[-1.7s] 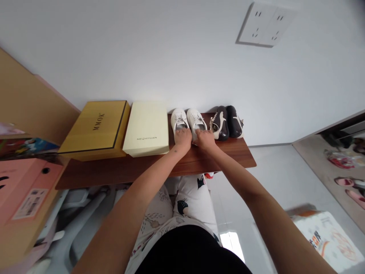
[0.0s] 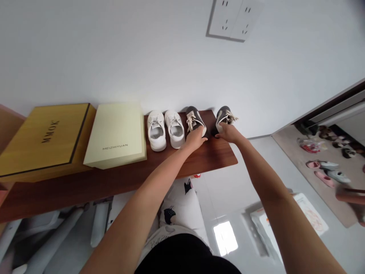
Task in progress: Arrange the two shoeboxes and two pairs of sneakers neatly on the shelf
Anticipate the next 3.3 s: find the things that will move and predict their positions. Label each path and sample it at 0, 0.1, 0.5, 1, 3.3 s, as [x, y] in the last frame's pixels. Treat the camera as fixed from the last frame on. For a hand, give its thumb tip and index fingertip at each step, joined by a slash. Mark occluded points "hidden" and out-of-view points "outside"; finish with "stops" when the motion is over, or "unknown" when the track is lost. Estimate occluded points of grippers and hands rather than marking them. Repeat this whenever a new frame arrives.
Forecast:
black sneaker with cream laces: hidden [222, 120] [209, 122] stops

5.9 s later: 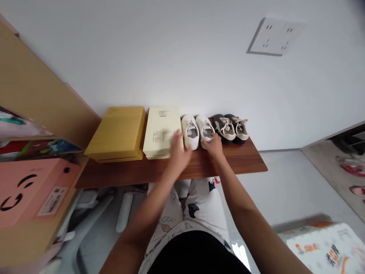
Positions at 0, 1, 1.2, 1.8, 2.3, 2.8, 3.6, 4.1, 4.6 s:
cream shoebox: [163, 132] [163, 132] [163, 132] [163, 132] [163, 132] [163, 132] [164, 131] [170, 131] [172, 131]
white sneaker: [190, 132] [194, 127] [197, 127] [193, 129] [193, 129] [198, 127] stops
white sneaker: [206, 130] [212, 132] [213, 132] [213, 133] stops
black sneaker with cream laces: [224, 128] [224, 128] [224, 128] [230, 123] [231, 129] stops
black sneaker with cream laces: [239, 128] [239, 128] [239, 128] [248, 124] [243, 126] stops
right hand: [204, 140]/[211, 136] [218, 141]/[217, 142] [219, 144]/[222, 144] [255, 131]/[257, 132] [258, 140]/[258, 141] [210, 149]/[220, 140] [176, 144]/[182, 136] [185, 154]/[192, 143] [163, 209]/[158, 211]

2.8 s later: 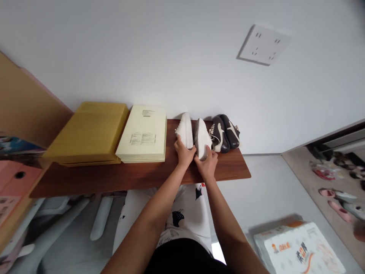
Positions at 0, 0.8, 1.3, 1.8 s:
cream shoebox: [144, 133] [148, 133] [155, 134] [157, 133]
left hand: [192, 148]/[178, 135] [135, 150]/[121, 148] [136, 160]/[126, 154] unknown
right hand: [196, 155]/[207, 145] [159, 149]/[167, 140] [168, 160]/[177, 148] [141, 220]/[136, 222]

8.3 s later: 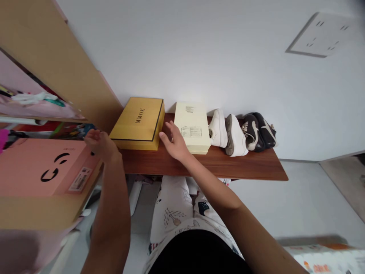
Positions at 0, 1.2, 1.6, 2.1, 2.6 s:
cream shoebox: [192, 127] [190, 125] [183, 122] [191, 125] [197, 123]
left hand: [104, 135]/[96, 131] [171, 135]/[171, 132] [172, 130]/[164, 124] [177, 133]/[176, 126] [179, 144]/[179, 141]
right hand: [160, 133]/[164, 123] [203, 136]/[208, 129] [195, 136]/[196, 132] [194, 131]/[194, 123] unknown

